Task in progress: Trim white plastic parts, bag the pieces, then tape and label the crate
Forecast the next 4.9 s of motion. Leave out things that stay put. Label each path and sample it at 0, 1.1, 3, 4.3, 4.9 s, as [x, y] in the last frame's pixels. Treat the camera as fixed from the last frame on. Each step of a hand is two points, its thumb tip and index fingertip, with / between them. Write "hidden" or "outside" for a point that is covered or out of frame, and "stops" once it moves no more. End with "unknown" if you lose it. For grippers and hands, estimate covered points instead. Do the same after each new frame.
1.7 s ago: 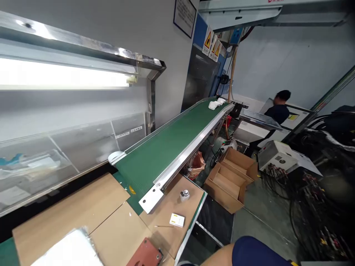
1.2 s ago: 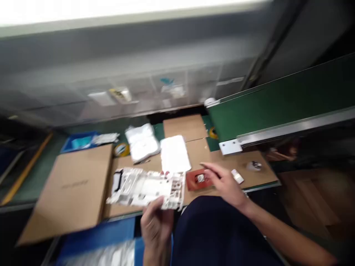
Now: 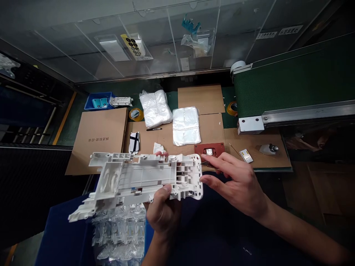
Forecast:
white molded plastic housing: [142, 180] [145, 167] hidden [212, 175] [237, 159]
cotton swab: [235, 149] [235, 149] hidden [234, 143] [275, 149]
left hand: [166, 182]/[156, 165] [165, 167]/[149, 155] unknown
right hand: [203, 180]/[202, 155] [220, 169]/[220, 168] [238, 179]/[227, 161] [232, 145]/[234, 147] [272, 149]/[270, 152]

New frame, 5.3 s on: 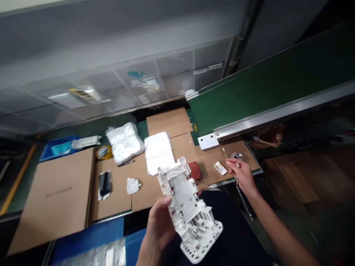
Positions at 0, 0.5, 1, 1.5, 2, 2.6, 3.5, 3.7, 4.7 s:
white molded plastic housing: [187, 207] [170, 219] [166, 215] [173, 209] [165, 208] [168, 214] [173, 206] [170, 204] [160, 226]
wooden-handled trimming knife: [237, 177] [201, 190] [217, 183] [223, 171] [214, 168] hidden hidden hidden hidden
cotton swab: [225, 154] [181, 184] [192, 168] [211, 164] [207, 168] [198, 175] stops
rectangular plate with yellow marks: [220, 168] [220, 168] [216, 168] [212, 168] [205, 167] [168, 206] [175, 209] [172, 205] [159, 221]
left hand: [172, 198]/[182, 192] [164, 227]/[163, 191] [159, 219]/[156, 189] [163, 203]/[165, 190] [148, 200]/[164, 188] [150, 203]/[165, 193] [183, 225]/[167, 194] [177, 219]/[162, 194] [161, 221]/[161, 210]
right hand: [227, 161]/[226, 161] [180, 194]/[179, 192] [195, 183]/[194, 179] [210, 167]/[213, 166] [203, 169]/[207, 166] [174, 203]/[167, 195] unknown

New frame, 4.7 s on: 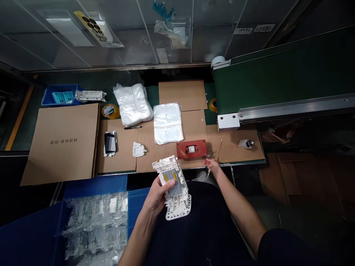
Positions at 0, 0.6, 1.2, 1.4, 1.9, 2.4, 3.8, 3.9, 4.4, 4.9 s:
white molded plastic housing: [174, 186] [194, 182] [200, 188] [199, 190] [176, 172] [173, 173] stops
wooden-handled trimming knife: hidden [219, 164] [217, 163] [213, 163] [194, 197] [202, 166] [205, 176] stops
rectangular plate with yellow marks: [171, 183] [195, 182] [186, 172] [182, 169] [174, 161] [172, 165] hidden hidden hidden hidden
teal square frame insert: hidden hidden [193, 166] [188, 168] [172, 172] [176, 177] stops
left hand: [176, 182]/[173, 174] [200, 190]/[197, 172] [189, 196]/[202, 173] [189, 195]/[204, 175] [181, 165]/[172, 157] [179, 172]/[169, 158] [178, 173]/[169, 177] [178, 174]/[169, 176] [176, 174]/[170, 178] [175, 175]/[169, 179]

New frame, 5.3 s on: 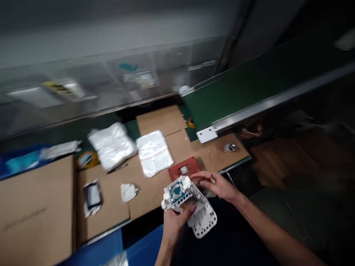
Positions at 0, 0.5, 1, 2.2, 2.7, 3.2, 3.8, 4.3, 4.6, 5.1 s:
white molded plastic housing: [190, 204] [238, 166] [257, 158] [194, 166] [187, 178] [182, 180] [134, 262] outside outside outside
wooden-handled trimming knife: [212, 181] [286, 165] [291, 160] hidden hidden hidden hidden hidden hidden [169, 160]
rectangular plate with yellow marks: hidden [239, 166] [258, 158] hidden hidden hidden [129, 262] outside outside outside
teal square frame insert: [177, 192] [229, 152] hidden hidden hidden hidden hidden [122, 261] [119, 260] [122, 260]
left hand: [195, 204]/[188, 192] [249, 167]/[232, 160] [266, 155]/[247, 153] [182, 252]/[185, 257] [162, 237]/[163, 234] [148, 229]/[150, 224] outside/[120, 256] outside/[137, 254] outside/[136, 261] outside/[136, 253]
right hand: [199, 185]/[193, 177] [285, 152]/[282, 153] [284, 145]/[279, 149] [202, 170]/[195, 154] [190, 185]/[180, 172] [186, 184]/[177, 167] [156, 172]/[159, 171] [159, 168]/[162, 164] [164, 165]/[166, 162] [159, 164]/[162, 162]

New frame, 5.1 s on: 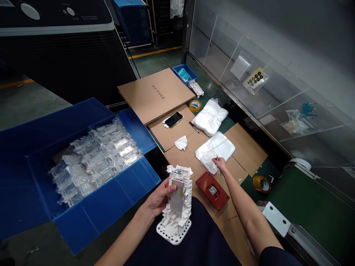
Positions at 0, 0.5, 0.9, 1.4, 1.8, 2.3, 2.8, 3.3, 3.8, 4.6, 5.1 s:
white molded plastic housing: [177, 203] [177, 193] [183, 195] [173, 196] [180, 193] [170, 185] [168, 195] [174, 190] [178, 192] [182, 189] [190, 184]
wooden-handled trimming knife: [219, 166] [233, 165] [225, 167] [214, 171] [202, 175] [215, 192] [223, 176] [213, 189] [202, 202] [192, 215] [209, 195]
rectangular plate with yellow marks: [177, 195] [177, 188] [183, 190] [171, 191] [179, 189] [169, 183] [171, 195] [179, 188] [180, 186] [186, 184] hidden
teal square frame insert: [180, 172] hidden hidden hidden hidden hidden [184, 178] hidden hidden hidden hidden
clear plastic bag: [210, 156] [220, 153] [211, 159] [213, 160] [203, 168] [198, 175] [201, 175] [196, 167] [187, 170] [189, 178] [186, 171]
left hand: [178, 187]/[180, 180] [179, 180]/[180, 179] [186, 183]/[187, 179] [172, 183]/[174, 176] [179, 181]/[182, 177] [171, 176]/[172, 171] [176, 193]/[183, 170] [187, 186]/[184, 159] [179, 169]/[180, 170] [181, 170]/[180, 169] [180, 175]/[181, 177]
right hand: [212, 158]/[214, 159] [227, 152]/[227, 154] [211, 163]/[211, 165] [199, 147]/[200, 151] [191, 169]/[191, 171] [219, 169]/[216, 175] [214, 172]/[209, 168] [211, 188]/[196, 184] [198, 196]/[190, 188] [185, 214]/[185, 216] [197, 186]/[197, 186]

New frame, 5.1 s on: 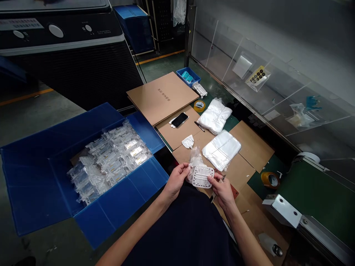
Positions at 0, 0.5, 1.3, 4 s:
white molded plastic housing: [201, 175] [199, 178] [206, 188] [117, 224]
wooden-handled trimming knife: [220, 185] [217, 183] [249, 232] hidden
clear plastic bag: [197, 164] [197, 170] [209, 196] [118, 233]
left hand: [192, 167]/[192, 169] [189, 168]/[193, 168] [202, 178]/[206, 179] [113, 233]/[115, 216]
right hand: [208, 176]/[208, 178] [203, 177]/[203, 180] [245, 211]/[244, 211] [123, 242]/[136, 209]

